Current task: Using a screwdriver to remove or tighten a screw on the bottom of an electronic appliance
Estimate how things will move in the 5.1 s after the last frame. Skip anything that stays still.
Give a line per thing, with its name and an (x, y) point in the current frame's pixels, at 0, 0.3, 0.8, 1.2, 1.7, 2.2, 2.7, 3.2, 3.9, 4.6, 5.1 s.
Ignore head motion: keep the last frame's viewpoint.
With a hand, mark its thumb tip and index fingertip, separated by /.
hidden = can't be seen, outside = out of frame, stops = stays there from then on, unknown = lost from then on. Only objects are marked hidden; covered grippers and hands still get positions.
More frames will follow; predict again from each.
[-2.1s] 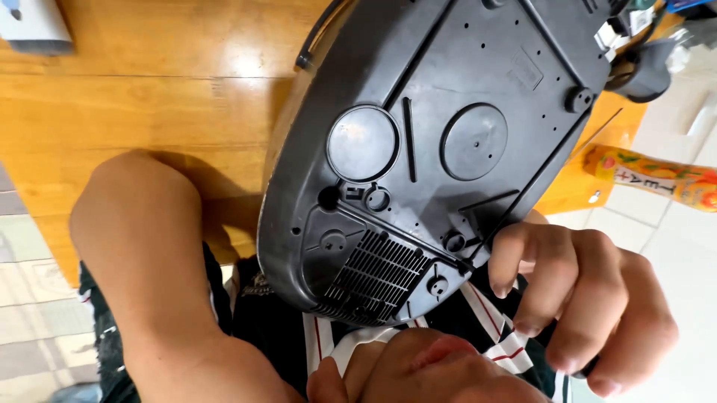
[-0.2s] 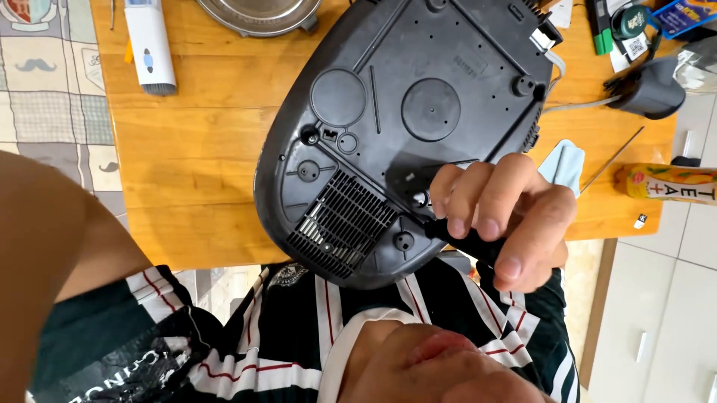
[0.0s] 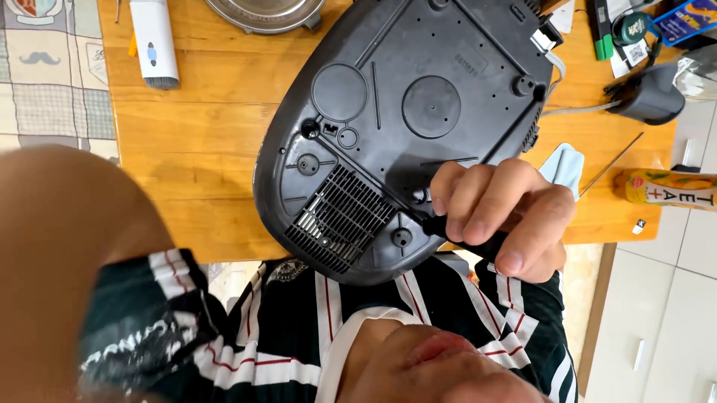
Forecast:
left hand: (186, 388)/(178, 323) (330, 306)/(332, 251) (419, 246)/(398, 220) stops
right hand: (512, 254)/(510, 266) (501, 282)/(501, 276) (491, 303)/(487, 304) (503, 289)/(501, 298) (522, 307)/(509, 296) (546, 300)/(515, 301) (555, 307)/(523, 299) (549, 318)/(525, 310) (551, 270)/(524, 310) (537, 271)/(526, 306) (564, 270)/(523, 308)

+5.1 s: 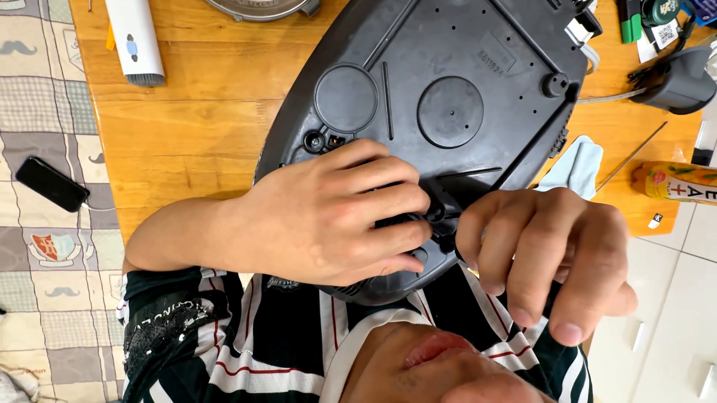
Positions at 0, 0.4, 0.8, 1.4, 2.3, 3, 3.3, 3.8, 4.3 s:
right hand: (618, 306)/(560, 338) (621, 301)/(560, 340) (597, 310)/(572, 342) (593, 308)/(573, 341) (573, 327)/(571, 331) (582, 314)/(575, 327) (571, 314)/(564, 325) (566, 319)/(562, 320) (570, 313)/(565, 317)

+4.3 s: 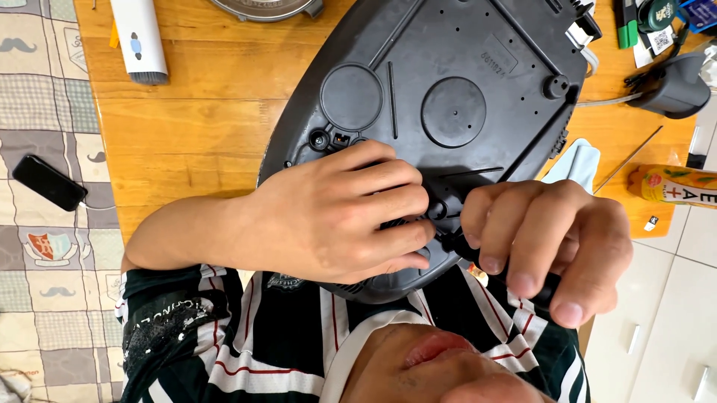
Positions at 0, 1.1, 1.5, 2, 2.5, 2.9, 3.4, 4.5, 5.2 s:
right hand: (569, 311)/(565, 315) (603, 376)/(601, 362) (597, 359)/(603, 350) (497, 223)/(505, 220) (568, 349)/(575, 323) (569, 353)/(564, 308) (560, 317)/(558, 311) (570, 318)/(563, 314) (565, 314)/(559, 313)

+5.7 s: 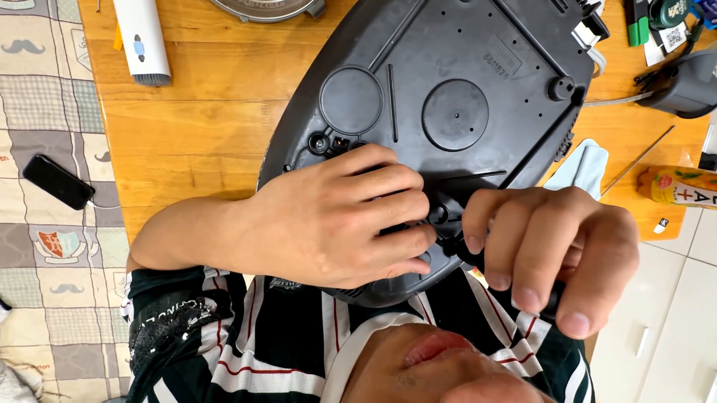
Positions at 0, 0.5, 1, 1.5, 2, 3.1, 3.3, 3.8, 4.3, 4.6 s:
right hand: (578, 326)/(571, 327) (578, 323)/(574, 328) (572, 332)/(569, 330) (574, 331)/(567, 326) (579, 346)/(569, 333) (572, 342)/(568, 326) (574, 324)/(568, 324) (574, 325)/(568, 323) (570, 323)/(570, 326) (587, 336)/(567, 330)

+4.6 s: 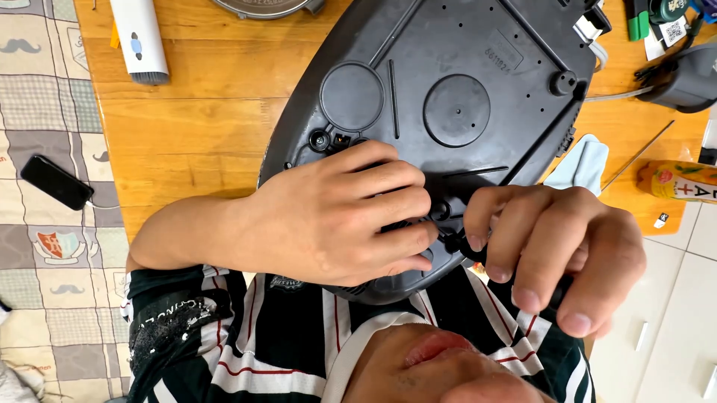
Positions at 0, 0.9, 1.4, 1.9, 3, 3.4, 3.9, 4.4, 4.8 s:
right hand: (590, 332)/(570, 326) (573, 327)/(568, 319) (579, 321)/(573, 321) (577, 322)/(574, 322) (583, 322)/(579, 323) (593, 334)/(578, 328) (584, 326)/(579, 324) (587, 313)/(583, 310) (578, 336)/(561, 339)

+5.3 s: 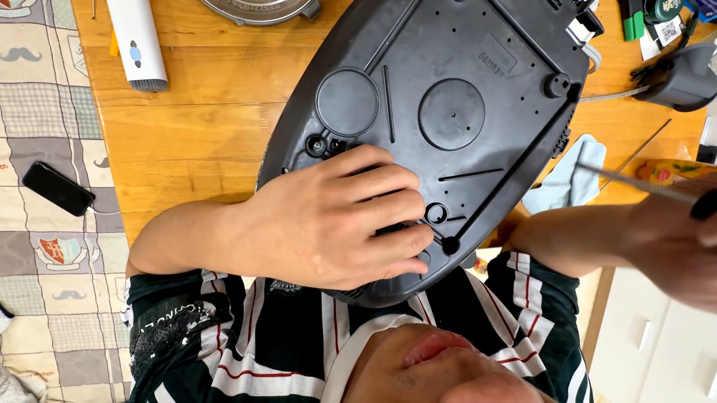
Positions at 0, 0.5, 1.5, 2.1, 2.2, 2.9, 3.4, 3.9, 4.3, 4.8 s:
black-handled screwdriver: (556, 250) (611, 246) (494, 264) (479, 255) stops
left hand: (435, 264)/(398, 231) (437, 262)/(403, 228) (439, 255)/(410, 225) stops

